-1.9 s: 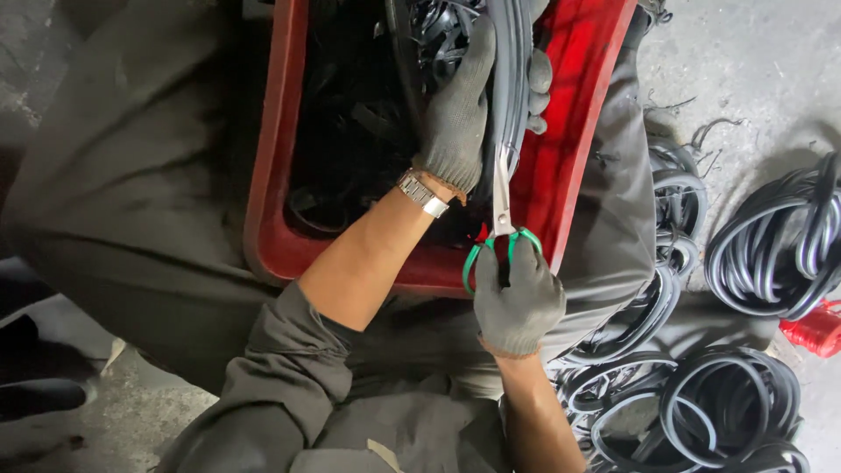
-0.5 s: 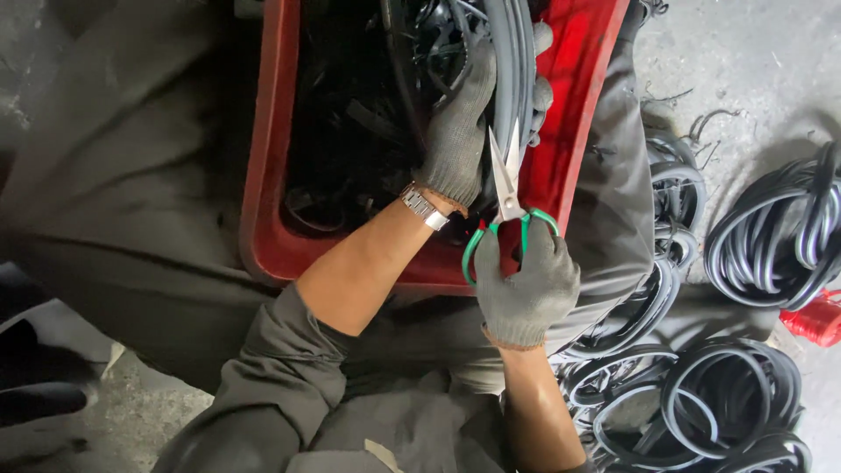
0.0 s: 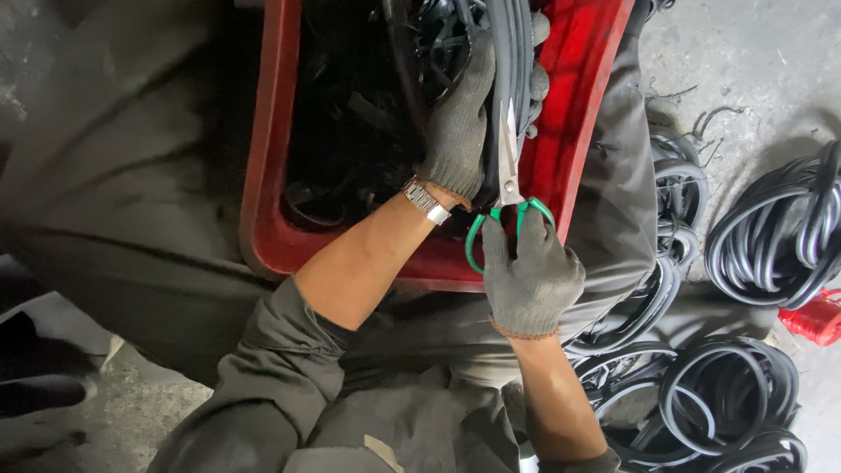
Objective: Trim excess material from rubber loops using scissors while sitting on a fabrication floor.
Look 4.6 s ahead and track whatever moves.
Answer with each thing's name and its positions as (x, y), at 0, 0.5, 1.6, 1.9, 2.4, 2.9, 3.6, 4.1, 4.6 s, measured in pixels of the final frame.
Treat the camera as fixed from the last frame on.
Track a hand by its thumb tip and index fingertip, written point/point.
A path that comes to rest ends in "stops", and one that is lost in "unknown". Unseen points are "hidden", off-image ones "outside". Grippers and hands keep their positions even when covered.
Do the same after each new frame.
green-handled scissors: (510, 191) (510, 199) (489, 210) (491, 202) (514, 176) (493, 190) (531, 196) (505, 208) (502, 202)
dark gray rubber loop: (510, 59) (504, 62) (482, 69) (481, 67) (489, 65) (488, 67) (492, 74) stops
left hand: (479, 44)/(542, 31) (467, 9)/(532, 24) (445, 2)/(495, 18) (444, 2)/(492, 19) (461, 14)/(512, 54) (448, 17)/(503, 42) (451, 4)/(516, 24) (437, 14)/(509, 72) (447, 20)/(509, 73)
right hand: (487, 217)/(517, 221) (502, 227)/(516, 214) (471, 232)/(500, 228) (472, 226)/(500, 224) (504, 203)/(526, 188) (472, 218)/(507, 213) (524, 225)/(534, 211) (491, 239)/(518, 226) (486, 231)/(516, 224)

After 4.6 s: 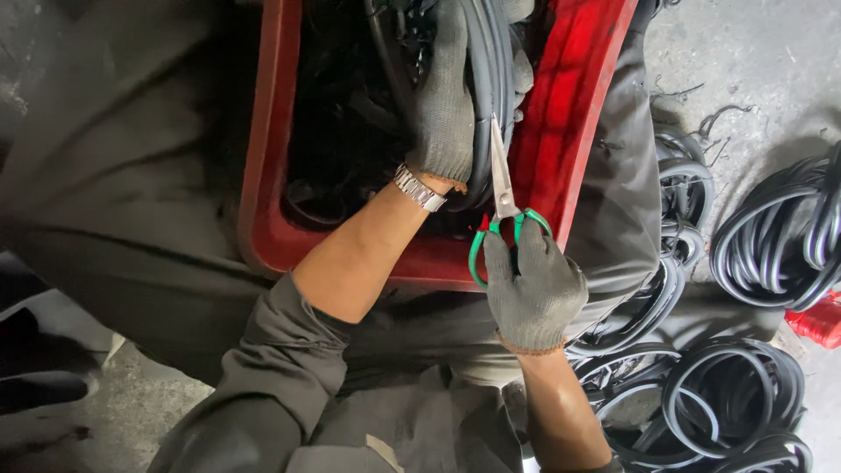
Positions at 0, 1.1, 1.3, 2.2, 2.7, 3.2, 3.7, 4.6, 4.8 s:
green-handled scissors: (505, 202) (525, 200) (513, 216) (524, 202) (504, 235) (503, 211) (501, 192) (513, 220) (517, 206)
dark gray rubber loop: (491, 72) (508, 68) (509, 72) (519, 84) (472, 87) (498, 76) (490, 74) (501, 76) (505, 85)
left hand: (448, 16)/(512, 70) (477, 45)/(525, 64) (475, 49)/(534, 85) (485, 46)/(536, 81) (414, 10)/(489, 52) (450, 8)/(535, 67) (440, 21)/(513, 77) (456, 35)/(525, 82) (468, 49)/(546, 44)
right hand: (487, 232)/(518, 225) (511, 239)/(543, 213) (495, 248)/(527, 230) (513, 234)/(526, 223) (487, 265)/(514, 257) (485, 237)/(520, 226) (483, 221)/(518, 208) (497, 252)/(524, 236) (494, 236)/(536, 214)

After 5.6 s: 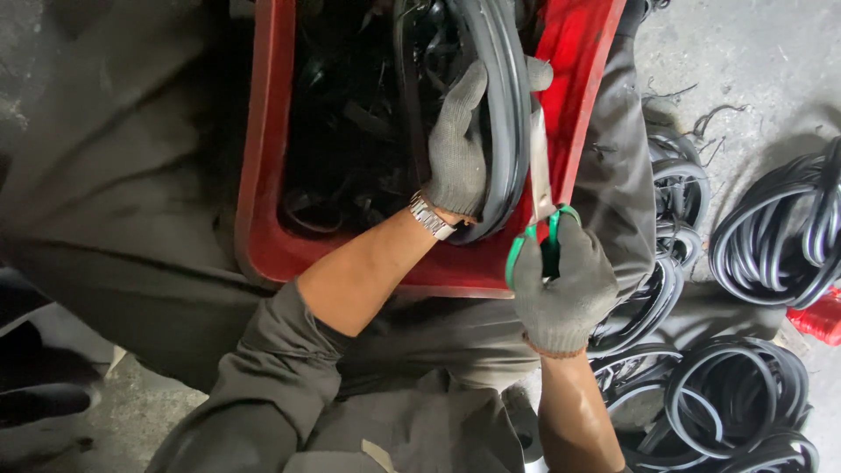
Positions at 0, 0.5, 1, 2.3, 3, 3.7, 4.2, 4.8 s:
green-handled scissors: (543, 205) (528, 200) (575, 182) (522, 207) (540, 209) (540, 187) (555, 200) (585, 181)
dark gray rubber loop: (507, 99) (511, 93) (540, 102) (524, 84) (526, 83) (528, 81) (544, 89) (543, 96)
left hand: (472, 71)/(533, 72) (480, 83)/(537, 82) (510, 115)/(559, 108) (492, 60)/(524, 53) (494, 71)/(514, 55) (499, 67)/(531, 47) (519, 113)/(539, 82) (522, 109)/(546, 69)
right hand: (531, 239)/(556, 214) (512, 235)/(547, 226) (540, 214)/(576, 188) (499, 237)/(537, 225) (523, 242)/(550, 219) (523, 218)/(547, 212) (535, 229)/(572, 213) (570, 208)/(582, 193)

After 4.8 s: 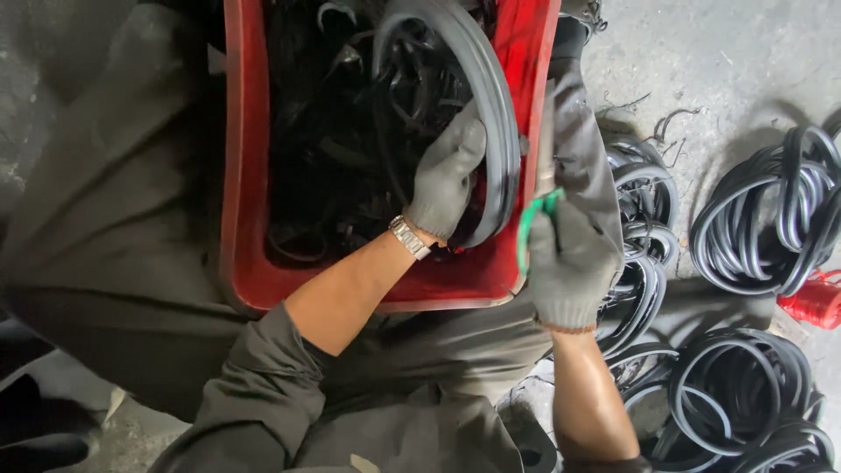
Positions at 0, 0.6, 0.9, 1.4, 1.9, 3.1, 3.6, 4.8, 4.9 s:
green-handled scissors: (544, 188) (480, 192) (479, 213) (476, 211) (470, 247) (481, 236) (480, 222) (486, 201) (480, 191)
dark gray rubber loop: (495, 116) (441, 115) (448, 123) (443, 113) (429, 95) (440, 109) (437, 104) (432, 92) (431, 89)
left hand: (475, 129)/(497, 92) (411, 60)/(459, 54) (389, 51)/(456, 46) (417, 83)/(457, 59) (392, 88)/(457, 52) (402, 90)/(453, 82) (408, 86)/(457, 88) (368, 46)/(454, 61) (383, 58)/(445, 22)
right hand: (533, 213)/(543, 198) (465, 230)/(476, 205) (454, 244)/(460, 217) (474, 241)/(491, 219) (459, 278)/(492, 254) (469, 266)/(496, 255) (470, 253)/(496, 242) (460, 238)/(477, 208) (469, 230)/(489, 200)

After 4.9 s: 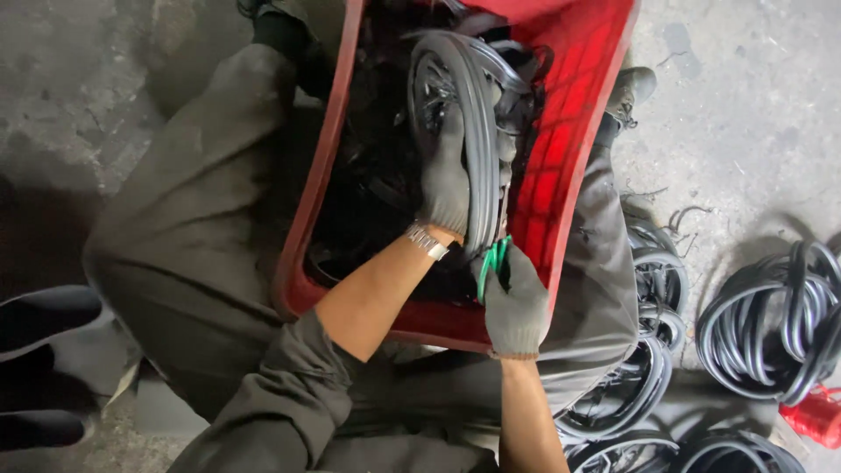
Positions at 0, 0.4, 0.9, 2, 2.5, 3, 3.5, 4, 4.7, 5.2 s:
green-handled scissors: (501, 234) (492, 264) (487, 249) (490, 243) (512, 248) (498, 262) (490, 235) (495, 233) (485, 286) (480, 243)
left hand: (448, 113)/(497, 96) (452, 105)/(496, 96) (447, 102)/(463, 95) (451, 112)/(499, 100) (452, 124)/(503, 123) (453, 131)/(506, 128) (450, 133)/(502, 135) (453, 133)/(505, 136) (444, 105)/(503, 71) (451, 110)/(490, 111)
right hand: (487, 267)/(507, 243) (483, 290)/(508, 275) (470, 278)/(503, 271) (475, 269)/(508, 259) (502, 277)/(518, 266) (486, 290)/(512, 272) (476, 260)/(506, 252) (482, 258)/(508, 256) (473, 307)/(494, 296) (464, 265)/(496, 257)

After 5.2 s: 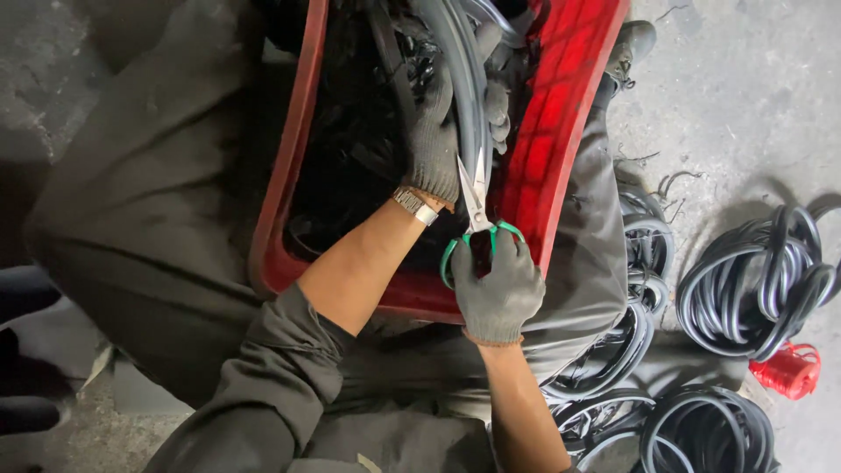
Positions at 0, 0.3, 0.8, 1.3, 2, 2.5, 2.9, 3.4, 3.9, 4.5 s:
green-handled scissors: (478, 218) (479, 216) (500, 225) (487, 238) (490, 207) (501, 214) (508, 251) (493, 261) (464, 262) (469, 242)
dark gray rubber loop: (468, 92) (469, 90) (479, 98) (484, 102) (478, 97) (480, 107) (478, 105) (493, 148) (464, 129) (459, 125)
left hand: (450, 65)/(494, 67) (442, 64)/(490, 72) (445, 80)/(504, 72) (456, 83)/(511, 86) (452, 86)/(507, 90) (459, 93)/(508, 104) (461, 91)/(496, 98) (482, 124)/(501, 119) (455, 124)/(466, 116) (448, 122)/(466, 131)
right hand: (460, 242)/(495, 233) (459, 241)/(491, 234) (488, 248)/(500, 241) (473, 261)/(496, 253) (472, 231)/(507, 221) (492, 240)/(507, 234) (507, 275)/(508, 255) (493, 292)/(499, 268) (462, 293)/(472, 275) (467, 269)/(474, 252)

